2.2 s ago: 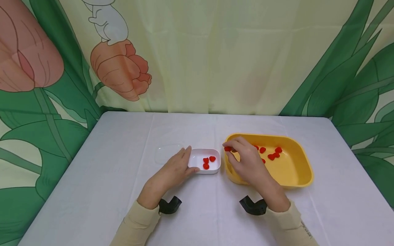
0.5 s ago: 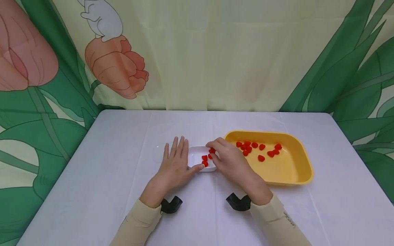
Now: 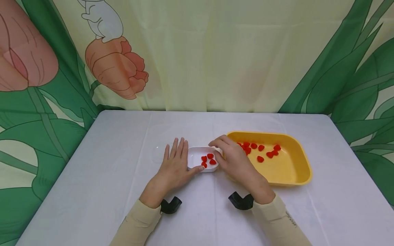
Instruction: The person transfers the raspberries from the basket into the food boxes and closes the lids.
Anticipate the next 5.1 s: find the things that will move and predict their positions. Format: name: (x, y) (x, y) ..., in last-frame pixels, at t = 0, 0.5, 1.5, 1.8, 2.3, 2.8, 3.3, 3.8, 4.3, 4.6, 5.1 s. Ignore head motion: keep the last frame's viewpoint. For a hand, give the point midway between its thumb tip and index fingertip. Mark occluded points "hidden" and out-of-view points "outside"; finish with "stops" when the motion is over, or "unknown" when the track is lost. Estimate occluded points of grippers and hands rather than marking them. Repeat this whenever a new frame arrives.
right hand: (212, 151) (224, 145) (243, 149) (243, 153) (245, 153) (249, 155) (250, 156) (250, 157) (248, 153) (245, 151) (239, 148)

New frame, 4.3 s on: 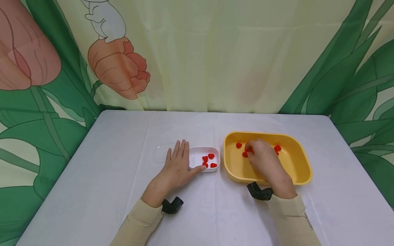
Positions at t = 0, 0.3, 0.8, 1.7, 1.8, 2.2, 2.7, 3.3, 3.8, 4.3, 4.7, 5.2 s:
red raspberry: (250, 152) (247, 148) (243, 145) (220, 150) (216, 152) (206, 160) (203, 163) stops
right hand: (249, 153) (246, 151) (240, 148) (219, 154) (216, 156) (207, 163) (205, 166) (211, 158) (226, 149) (242, 146) (248, 149) (253, 153)

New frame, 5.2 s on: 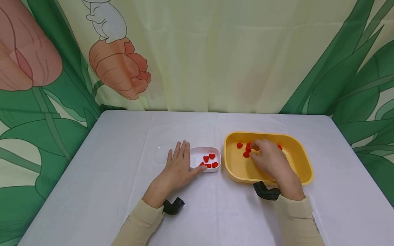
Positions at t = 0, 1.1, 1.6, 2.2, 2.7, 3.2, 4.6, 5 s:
red raspberry: hidden hidden hidden hidden (254, 151) (252, 152) (226, 151) (211, 156)
right hand: (253, 153) (262, 163) (264, 166) (259, 161) (257, 155) (250, 153) (221, 153) (211, 158)

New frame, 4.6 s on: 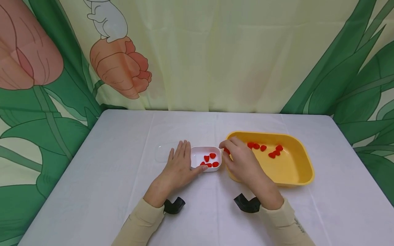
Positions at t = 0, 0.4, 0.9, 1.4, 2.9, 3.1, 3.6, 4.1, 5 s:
red raspberry: (227, 151) (212, 156) (207, 161) (206, 162) (211, 160) stops
right hand: (222, 153) (212, 158) (208, 163) (207, 165) (236, 145) (242, 143) (255, 144) (250, 149) (247, 156)

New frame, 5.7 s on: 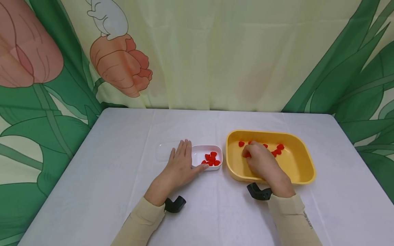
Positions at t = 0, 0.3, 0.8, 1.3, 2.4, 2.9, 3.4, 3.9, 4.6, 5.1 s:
red raspberry: (247, 154) (248, 153) (248, 150) (248, 147) (234, 145) (218, 151) (208, 158) (205, 160) stops
right hand: (248, 159) (247, 157) (247, 154) (247, 150) (231, 147) (216, 154) (207, 158) (205, 161) (207, 159) (216, 153)

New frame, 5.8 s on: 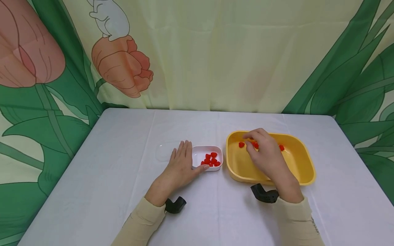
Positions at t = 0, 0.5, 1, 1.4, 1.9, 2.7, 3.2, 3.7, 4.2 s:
right hand: (247, 142) (263, 142) (271, 145) (272, 151) (272, 154) stops

